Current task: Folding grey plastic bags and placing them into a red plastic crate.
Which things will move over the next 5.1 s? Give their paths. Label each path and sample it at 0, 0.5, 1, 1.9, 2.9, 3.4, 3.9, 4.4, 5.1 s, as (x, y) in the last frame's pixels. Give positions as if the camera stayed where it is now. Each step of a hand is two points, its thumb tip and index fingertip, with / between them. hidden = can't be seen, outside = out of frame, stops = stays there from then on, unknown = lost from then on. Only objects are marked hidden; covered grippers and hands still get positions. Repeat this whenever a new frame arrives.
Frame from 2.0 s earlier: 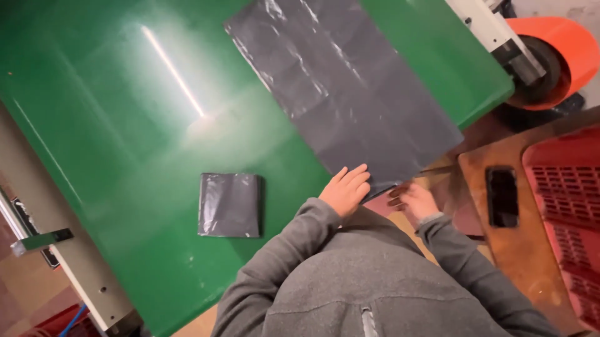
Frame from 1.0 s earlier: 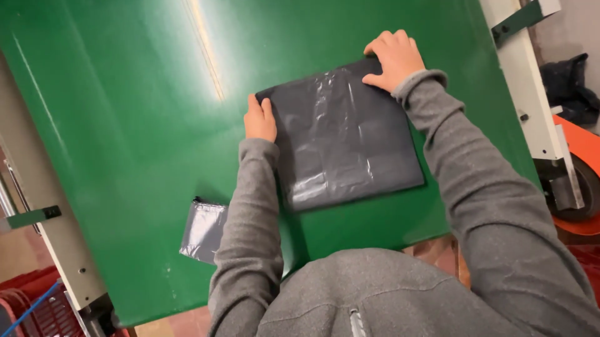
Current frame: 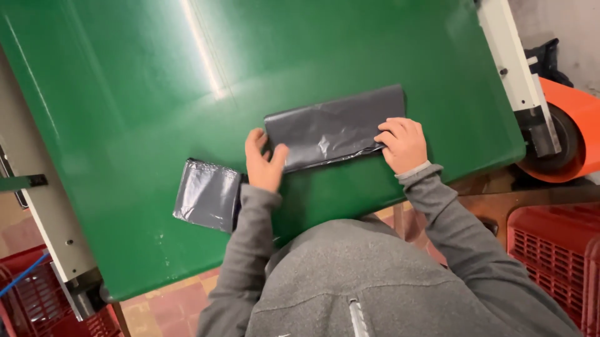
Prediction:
grey plastic bag: (208, 195) (208, 195) (208, 195) hidden outside (556, 319) hidden hidden hidden
grey plastic bag: (334, 128) (354, 145) (371, 151) (219, 191) outside (561, 315) hidden hidden hidden
grey plastic bag: hidden hidden hidden hidden hidden hidden (50, 223) (41, 185) (5, 228)
left hand: (282, 147)/(265, 129) (338, 194)/(334, 188) (349, 142)/(334, 137) (201, 187)/(180, 180) (333, 313)/(336, 298) (285, 315)/(283, 302) (278, 300)/(274, 286) (168, 230)/(142, 205) (76, 285)/(68, 276)
right hand: (386, 144)/(379, 139) (345, 196)/(334, 185) (387, 165)/(383, 161) (238, 197)/(243, 174) outside outside/(584, 327) (575, 303)/(556, 279) (208, 188)/(221, 174) (201, 235)/(202, 230)

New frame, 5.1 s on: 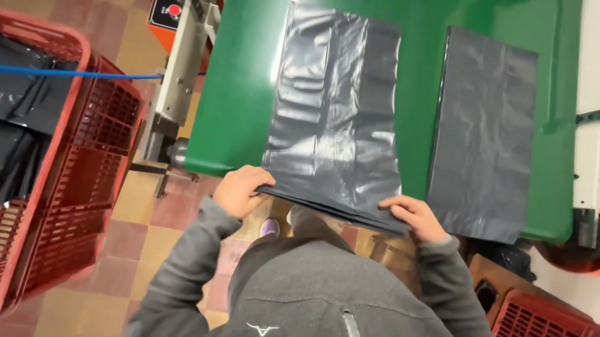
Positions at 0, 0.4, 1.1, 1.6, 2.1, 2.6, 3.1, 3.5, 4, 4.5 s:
grey plastic bag: (336, 117) (336, 67) (327, 46) (323, 81) (326, 102) (332, 109) (346, 134) (334, 151) stops
grey plastic bag: (483, 134) (483, 134) (483, 134) (483, 134) (483, 134) (483, 134) (483, 134) (483, 134) (458, 151) (431, 118)
left hand: (266, 190)/(270, 178) (278, 21)/(271, 13) (318, 46)/(318, 34) (233, 49)/(269, 65) (320, 101)/(325, 76) (279, 140)/(279, 125) (325, 117)/(313, 114) (397, 215)/(428, 202) (439, 231)/(455, 226) (429, 68)/(424, 62)
right hand: (397, 206)/(386, 201) (434, 43)/(388, 63) (358, 26)/(360, 13) (362, 115)/(360, 108) (309, 96)/(325, 67) (318, 146)/(332, 114) (353, 155)/(348, 152) (389, 242)/(382, 233) (477, 252)/(480, 242) (522, 93)/(529, 82)

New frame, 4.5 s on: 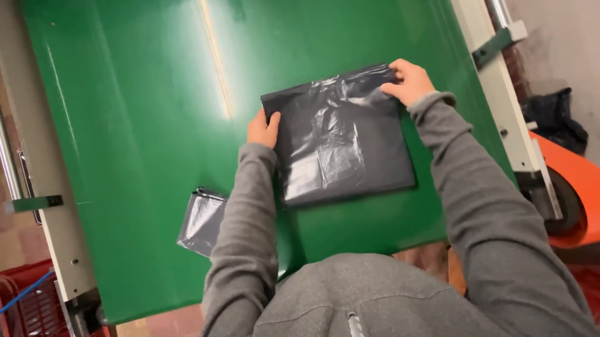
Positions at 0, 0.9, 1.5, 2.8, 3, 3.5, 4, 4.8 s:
grey plastic bag: (204, 223) (204, 223) (204, 223) (204, 223) (204, 223) (233, 238) (267, 256) outside
grey plastic bag: (339, 136) (348, 166) (384, 146) (417, 169) (425, 167) (300, 163) (316, 176) outside
left hand: (278, 115)/(275, 108) (259, 149)/(298, 144) (326, 230)/(325, 230) (382, 191)/(367, 186) (370, 217)/(361, 211) (235, 211)/(229, 207) (266, 224)/(258, 215) outside
right hand: (384, 88)/(387, 73) (383, 163)/(378, 155) (402, 189)/(394, 176) (424, 214)/(422, 211) (413, 212)/(418, 205) (282, 210)/(286, 195) (275, 228)/(270, 194) outside

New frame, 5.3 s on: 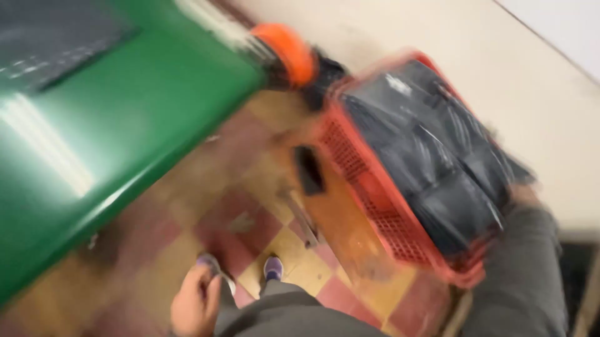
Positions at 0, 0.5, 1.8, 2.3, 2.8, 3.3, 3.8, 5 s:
left hand: (215, 278)/(205, 268) (86, 285)/(68, 275) outside outside outside outside outside outside
right hand: (476, 128)/(484, 118) (305, 111)/(296, 96) outside outside outside outside outside outside

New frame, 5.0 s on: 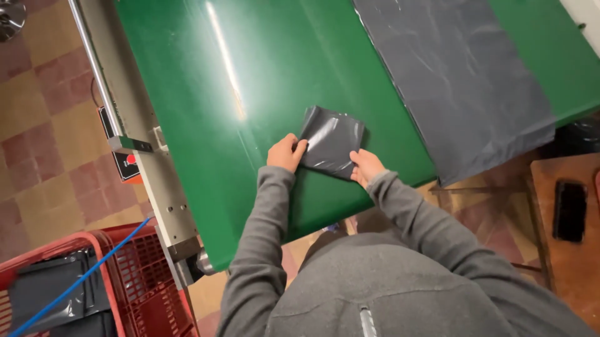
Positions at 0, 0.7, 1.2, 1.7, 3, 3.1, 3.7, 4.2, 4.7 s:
grey plastic bag: (331, 141) (298, 169) (298, 169) (298, 169) (298, 169) (298, 169) (298, 169) (298, 169) hidden
grey plastic bag: (455, 70) (420, 82) (398, 90) (386, 100) (418, 110) (420, 108) (427, 103) (451, 114) (298, 158)
left hand: (303, 142)/(295, 149) (442, 178)/(456, 159) (395, 93)/(394, 90) (332, 74)/(321, 79) (397, 151)/(397, 136) (400, 154)/(399, 149) (414, 96)/(400, 101) (421, 125)/(411, 121) (265, 157)/(255, 155)
right hand: (352, 154)/(347, 153) (456, 186)/(450, 169) (500, 77)/(503, 61) (407, 24)/outside (454, 138)/(442, 117) (441, 153)/(429, 135) (460, 111)/(453, 110) (452, 133)/(455, 121) (306, 173)/(309, 154)

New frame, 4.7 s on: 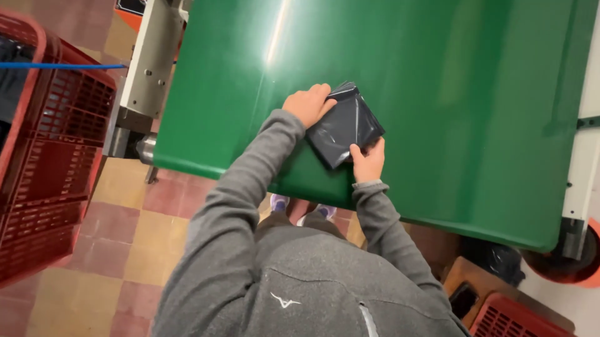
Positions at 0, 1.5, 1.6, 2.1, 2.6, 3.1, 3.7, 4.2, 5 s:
grey plastic bag: (345, 125) outside outside outside hidden hidden hidden hidden hidden
grey plastic bag: hidden hidden hidden hidden hidden (247, 39) (181, 5) (196, 10) outside
left hand: (335, 102)/(325, 92) (342, 330)/(352, 317) (334, 325)/(339, 310) (330, 334)/(334, 318) (327, 311)/(329, 297) (294, 180)/(285, 146) (245, 135)/(243, 131) (170, 132)/(170, 116) outside
right hand: (352, 145)/(368, 130) outside outside outside outside outside (297, 94)/(299, 111) (300, 142)/(305, 128) outside

